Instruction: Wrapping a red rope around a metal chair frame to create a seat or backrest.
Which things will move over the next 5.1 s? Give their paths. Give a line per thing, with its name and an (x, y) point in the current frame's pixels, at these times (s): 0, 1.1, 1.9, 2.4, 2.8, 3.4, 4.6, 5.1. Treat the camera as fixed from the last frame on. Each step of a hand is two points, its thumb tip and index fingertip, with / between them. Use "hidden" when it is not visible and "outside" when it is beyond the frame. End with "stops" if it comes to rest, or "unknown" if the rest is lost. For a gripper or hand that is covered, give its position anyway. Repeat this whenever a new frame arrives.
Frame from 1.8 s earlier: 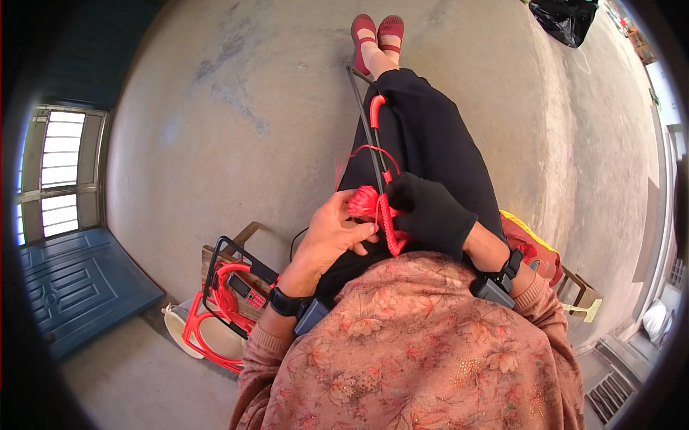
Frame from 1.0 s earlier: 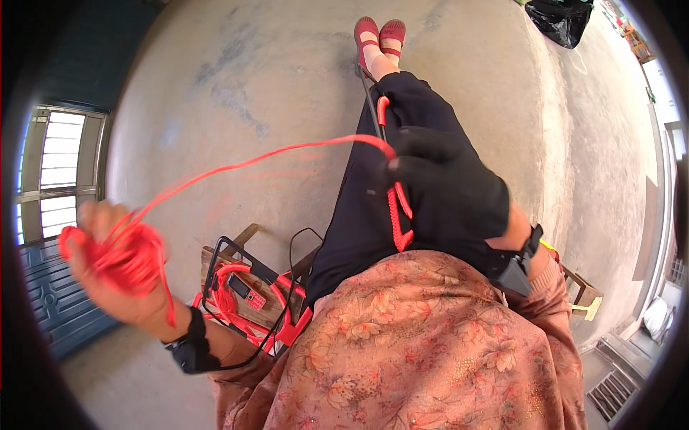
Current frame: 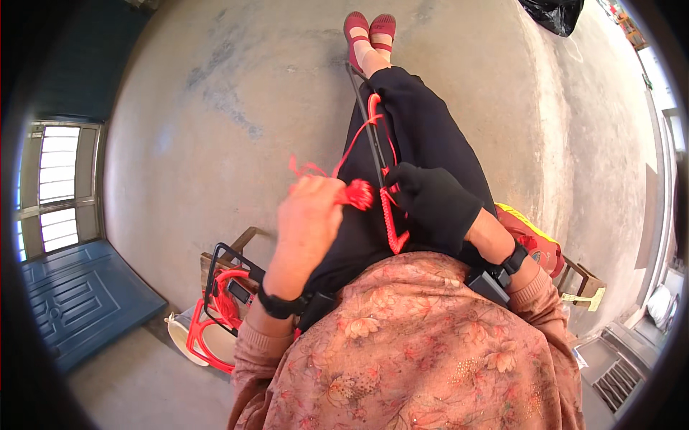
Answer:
red rope bundle: (347, 193) (447, 212) (424, 202) (403, 211) (323, 186) (235, 212) (358, 190) (352, 197)
left hand: (330, 196)/(334, 173) (243, 221)/(284, 204) (348, 191)/(361, 176) (376, 221)/(378, 196) (307, 181)/(316, 166) (219, 199)/(217, 167) (383, 207)/(367, 176) (343, 203)/(348, 190)
right hand: (395, 196)/(391, 182) (430, 209)/(421, 195) (422, 205)/(425, 181) (417, 213)/(411, 194) (408, 193)/(410, 151) (425, 170)/(414, 183) (450, 202)/(439, 221) (395, 201)/(396, 187)

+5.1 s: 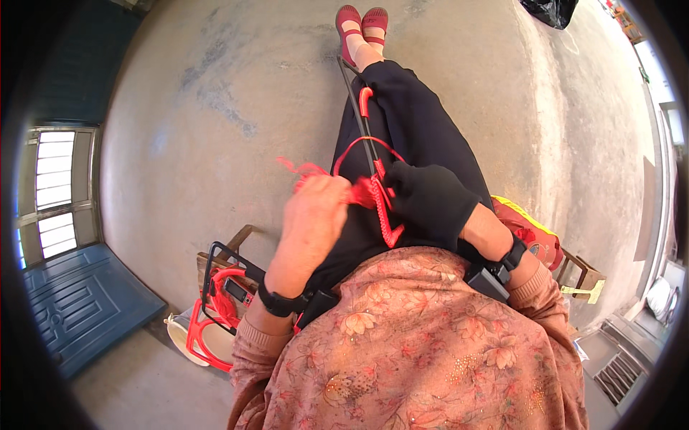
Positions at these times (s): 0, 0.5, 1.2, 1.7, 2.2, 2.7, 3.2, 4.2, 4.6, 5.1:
red rope bundle: (347, 191) (471, 153) (411, 220) (473, 179) (377, 199) (216, 178) (305, 197) (370, 185) (507, 249) (401, 211)
left hand: (338, 199)/(343, 185) (360, 192)/(365, 151) (278, 243)/(298, 244) (296, 211)/(322, 215) (376, 214)/(377, 198) (167, 195)/(183, 165) (310, 184)/(301, 161) (367, 188)/(361, 163) (349, 155)/(394, 144) (314, 220)/(334, 221)
right hand: (391, 195)/(391, 181) (490, 136)/(485, 117) (387, 215)/(380, 212) (474, 135)/(464, 117) (395, 211)/(387, 177) (386, 158)/(386, 113) (424, 160)/(419, 170) (409, 205)/(405, 184) (514, 215)/(477, 160) (381, 213)/(383, 221)

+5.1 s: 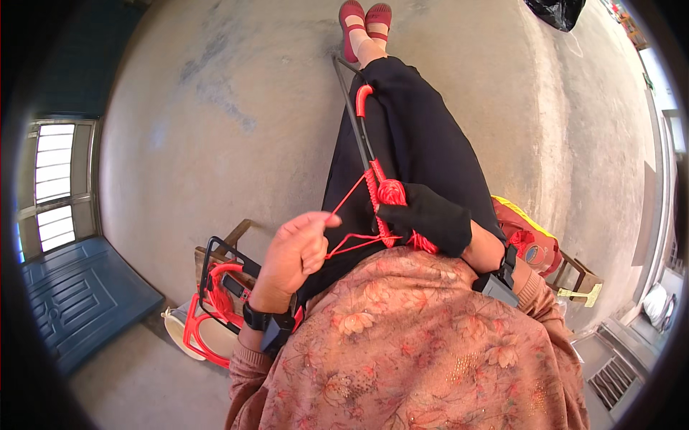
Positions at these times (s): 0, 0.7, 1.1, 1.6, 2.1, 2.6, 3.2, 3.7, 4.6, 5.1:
red rope bundle: (401, 210) (480, 175) (379, 195) (312, 172) (105, 265) (360, 181) (367, 197) (491, 152) (386, 217) (382, 222)
left hand: (313, 216)/(333, 218) (297, 185)/(321, 156) (357, 200)/(363, 191) (286, 166)/(303, 149) (65, 237)/(74, 231) (385, 191)/(366, 169) (355, 205)/(358, 179) (363, 185)/(396, 145) (299, 232)/(312, 236) (358, 168)/(369, 169)
right hand: (380, 211)/(383, 219) (479, 161)/(469, 146) (396, 204)/(395, 177) (415, 171)/(420, 134) (360, 145)/(352, 144) (437, 173)/(426, 197) (397, 199)/(387, 174) (529, 128)/(500, 112) (373, 241)/(378, 227) (374, 245)/(374, 222)

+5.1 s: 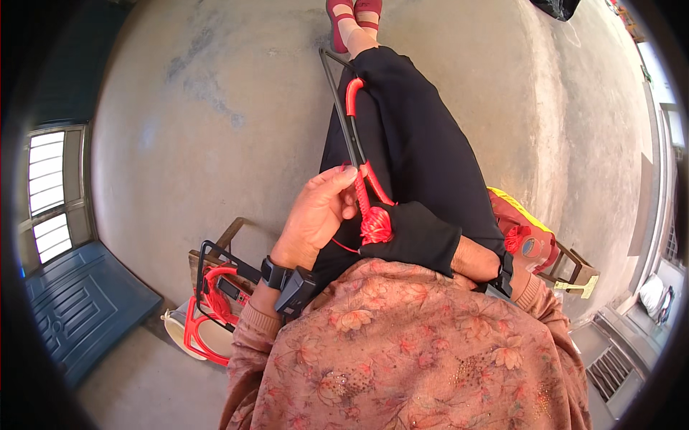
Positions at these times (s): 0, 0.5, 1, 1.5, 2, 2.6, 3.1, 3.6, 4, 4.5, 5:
red rope bundle: (376, 226) (381, 221) (495, 169) (400, 208) (400, 202) (349, 195) (149, 291) (361, 179) (292, 172) (368, 183) (566, 230)
left hand: (349, 171)/(361, 170) (345, 178)/(355, 185) (274, 172)/(306, 140) (350, 204)/(362, 205) (337, 205)/(348, 206) (350, 195)/(346, 178) (79, 272)/(102, 257) (380, 198)/(357, 172) (296, 186)/(288, 159) (356, 191)/(350, 164) (296, 142)/(365, 121)
right hand: (368, 251)/(367, 226) (375, 248)/(370, 224) (500, 123)/(472, 116) (411, 215)/(404, 193) (404, 212)/(406, 188) (393, 195)/(386, 167) (339, 180)/(326, 151) (423, 200)/(423, 211) (429, 146)/(428, 142) (411, 191)/(412, 170) (517, 189)/(512, 140)

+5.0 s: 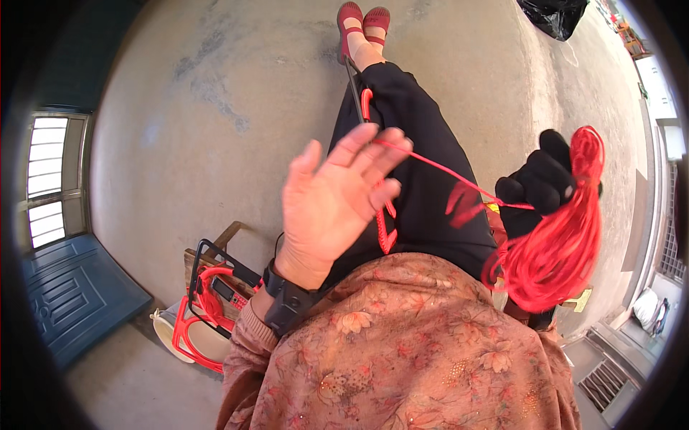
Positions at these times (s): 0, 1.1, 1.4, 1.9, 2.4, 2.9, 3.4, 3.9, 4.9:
red rope bundle: (560, 231) (460, 185) (401, 205) (317, 179) (90, 260) (362, 185) (325, 177) (418, 177) (537, 231)
black metal chair frame partly wrapped in red: (372, 150) (372, 150) (372, 150) (372, 150) (372, 150) (374, 153) (375, 157) (375, 157) (467, 145)
left hand: (311, 139)/(374, 126) (331, 163)/(350, 150) (352, 192)/(362, 189) (304, 168)/(314, 156) (49, 256)/(53, 239) (386, 193)/(367, 176) (319, 185)/(316, 166) (348, 189)/(342, 160) (499, 223)/(507, 191)
right hand: (514, 193)/(508, 149) (458, 170)/(453, 154) (411, 220)/(411, 194) (413, 186)/(414, 148) (358, 163)/(348, 156) (472, 227)/(441, 258) (410, 160)/(403, 155) (433, 183)/(433, 167) (514, 216)/(511, 210)

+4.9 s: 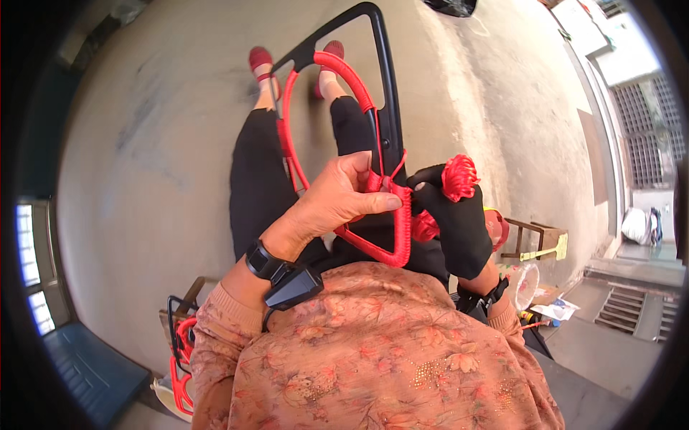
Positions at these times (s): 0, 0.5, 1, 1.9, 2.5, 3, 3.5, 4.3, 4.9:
red rope bundle: (448, 193) (400, 192) (374, 215) (379, 207) (416, 195) (315, 235) (352, 199) (377, 202) (406, 190)
black metal chair frame partly wrapped in red: (339, 140) (280, 175) (249, 212) (239, 214) (237, 210) (231, 213) (231, 210) (236, 206) (237, 208)
left hand: (399, 199)/(402, 168) (368, 209)/(359, 200) (333, 224)/(332, 230) (330, 233)/(325, 219) (314, 205)/(322, 211) (281, 188)/(315, 190) (281, 187)/(301, 189) (317, 206)/(327, 216) (321, 211)/(327, 213)
right hand: (416, 188)/(413, 183) (378, 192)/(377, 193) (351, 220)/(349, 221) (366, 216)/(361, 204) (407, 190)/(400, 175) (346, 234)/(325, 208) (332, 234)/(322, 188) (401, 214)/(384, 189) (404, 155)/(403, 164)

